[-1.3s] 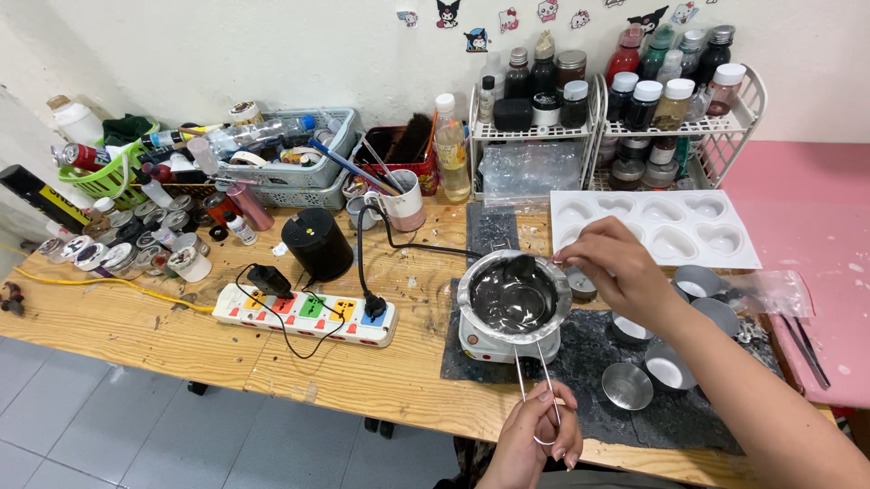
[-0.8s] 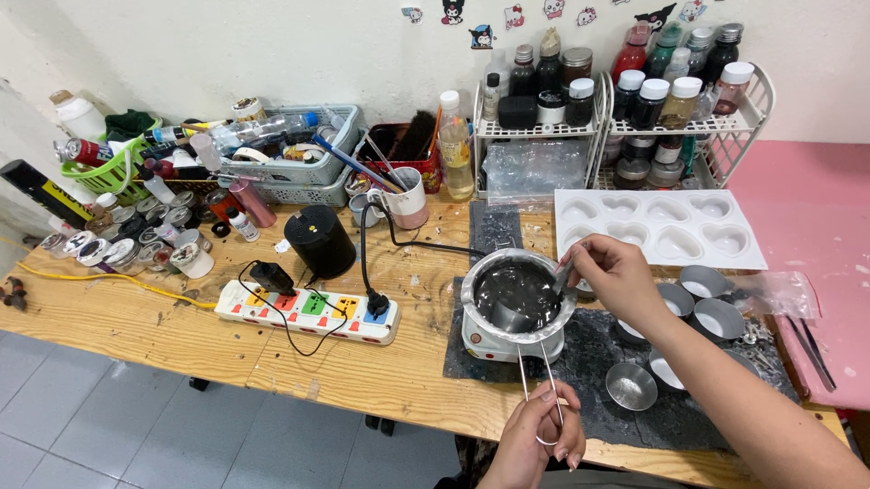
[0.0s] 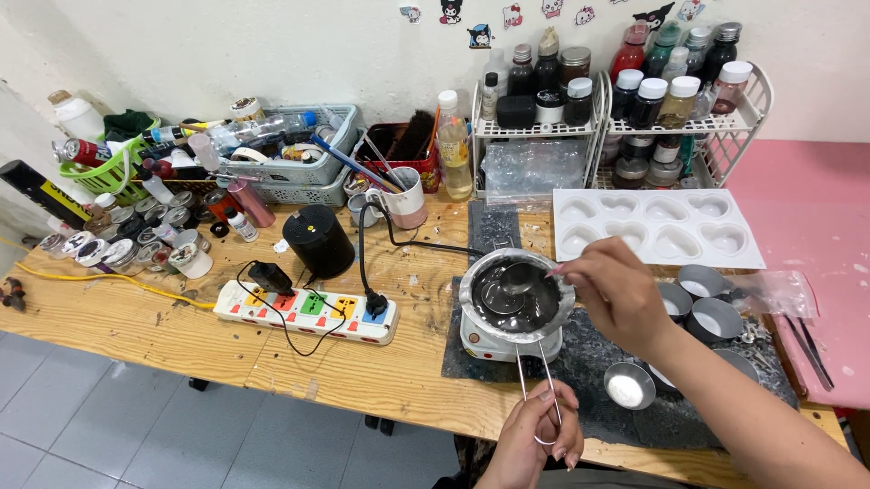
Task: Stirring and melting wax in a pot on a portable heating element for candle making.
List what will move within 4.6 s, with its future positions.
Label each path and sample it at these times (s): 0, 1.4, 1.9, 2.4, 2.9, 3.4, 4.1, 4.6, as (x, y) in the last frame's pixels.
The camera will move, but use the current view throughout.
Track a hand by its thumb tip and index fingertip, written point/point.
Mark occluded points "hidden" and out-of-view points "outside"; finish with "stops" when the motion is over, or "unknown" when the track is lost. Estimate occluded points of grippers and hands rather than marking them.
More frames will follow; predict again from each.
metal spoon: (534, 276) (510, 303) (519, 301) (550, 297) (528, 306) (520, 314) (531, 315) (520, 305)
small round metal cup: (503, 295) (521, 314) (528, 317) (541, 314) (526, 315) (524, 320) stops
right hand: (567, 277)/(563, 269) (526, 314)/(523, 304) (531, 303)/(529, 295) (570, 307)/(571, 300) (541, 327)/(539, 315) (534, 315)/(529, 305) (549, 337)/(545, 323) (535, 312)/(533, 304)

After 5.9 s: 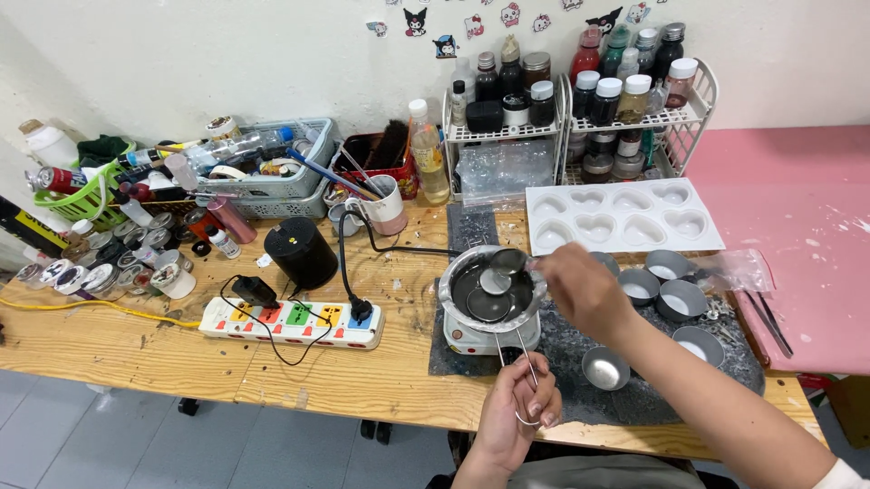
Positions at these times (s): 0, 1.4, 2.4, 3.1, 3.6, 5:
metal spoon: (522, 264) (517, 259) (536, 272) (544, 280) stops
dark metal tweezers: (768, 321) (768, 321) (768, 321) (774, 340) (727, 333) (564, 308)
small round metal cup: (491, 302) (491, 302) (491, 302) (491, 302) (491, 302) (508, 307)
left hand: (523, 360)/(540, 374) (521, 360)/(540, 375) (549, 349)/(564, 363) (567, 346)/(580, 358) (559, 361)/(572, 376) (541, 364)/(560, 376)
right hand: (543, 273)/(541, 267) (544, 264)/(533, 254) (535, 281)/(528, 248) (774, 356)/(797, 340) (703, 339)/(697, 313) (568, 320)/(570, 310)

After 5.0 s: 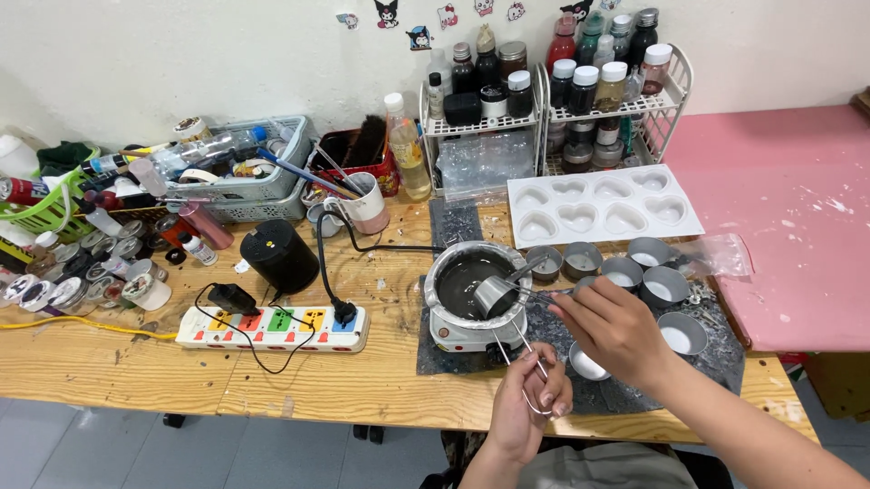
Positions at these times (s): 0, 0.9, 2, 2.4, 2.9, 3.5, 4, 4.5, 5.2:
dark metal tweezers: (551, 295) (565, 308) (564, 306) (565, 305) (564, 305) (550, 274) (571, 210) (586, 291) (613, 248)
small round metal cup: (495, 296) (510, 298) (515, 298) (515, 298) (515, 297) (499, 279) (534, 225) (558, 321) (555, 325)
right hand: (556, 307)/(557, 297) (575, 318)/(579, 304) (578, 321)/(580, 305) (578, 320)/(582, 304) (578, 320)/(583, 306) (550, 281)/(553, 267) (576, 216)/(590, 217) (593, 298)/(601, 294) (619, 250)/(627, 251)

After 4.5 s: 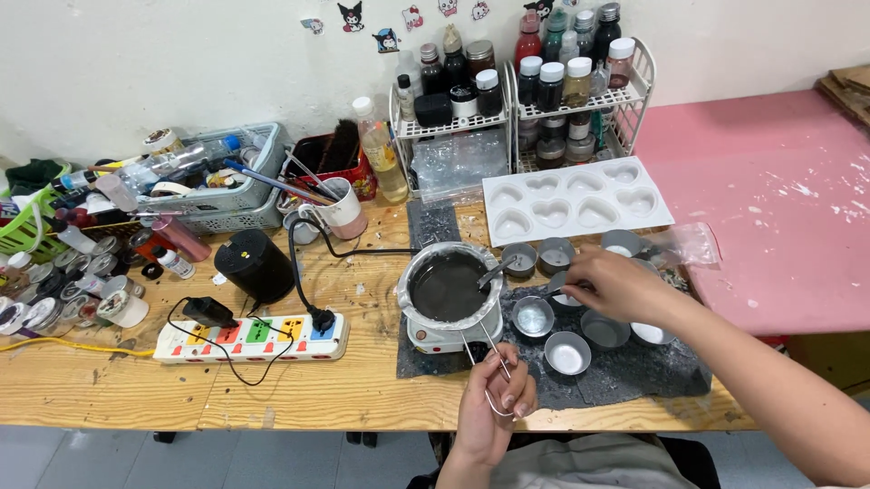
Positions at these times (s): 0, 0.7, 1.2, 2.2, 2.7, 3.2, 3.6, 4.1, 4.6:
dark metal tweezers: (557, 287) (584, 240) (521, 217) (465, 251) (455, 246) (466, 262) (474, 247) (694, 196) (721, 280)
small round metal cup: (555, 255) (556, 255) (475, 233) (441, 298) stops
right hand: (566, 293)/(574, 288) (592, 242)/(601, 243) (541, 224)/(549, 224) (485, 263)/(485, 250) (482, 244)/(480, 233) (484, 269)/(480, 258) (499, 252)/(492, 241) (700, 203)/(704, 197) (730, 295)/(740, 294)

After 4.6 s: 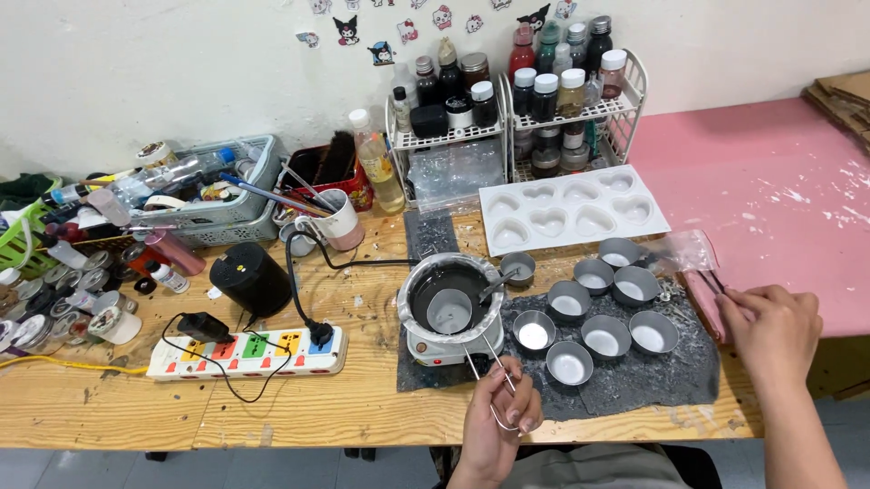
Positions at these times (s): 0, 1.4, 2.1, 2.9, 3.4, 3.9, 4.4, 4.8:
metal spoon: (496, 283) (484, 257) (478, 260) (475, 252) (475, 261) (476, 248) (468, 280) (452, 296)
small round metal cup: (449, 311) (449, 311) (449, 311) (449, 311) (449, 311) (449, 311) (456, 287) (442, 299)
right hand: (725, 301)/(734, 300) (534, 223)/(523, 224) (492, 243)/(486, 241) (514, 248)/(513, 240) (485, 249)/(475, 250) (523, 221)/(510, 226) (494, 295)/(484, 282) (480, 305)/(471, 293)

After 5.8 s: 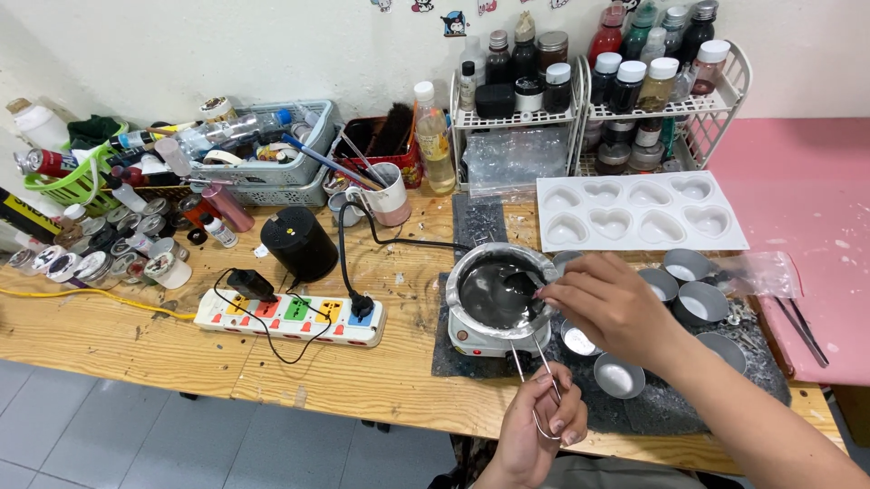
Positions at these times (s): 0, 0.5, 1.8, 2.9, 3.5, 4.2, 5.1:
metal spoon: (530, 284) (521, 305) (553, 291) (562, 260) (552, 271) (552, 271) (561, 280)
small round metal cup: (514, 291) (501, 299) (528, 296) (521, 295) (540, 294) (509, 307) (516, 309)
left hand: (544, 374)/(562, 387) (538, 376)/(560, 388) (457, 372)/(447, 337) stops
right hand: (557, 306)/(545, 287) (554, 337)/(546, 319) (590, 285)/(580, 278) (596, 260)/(587, 255) (569, 275)/(562, 261) (595, 255)/(584, 260) (579, 272)/(570, 275)

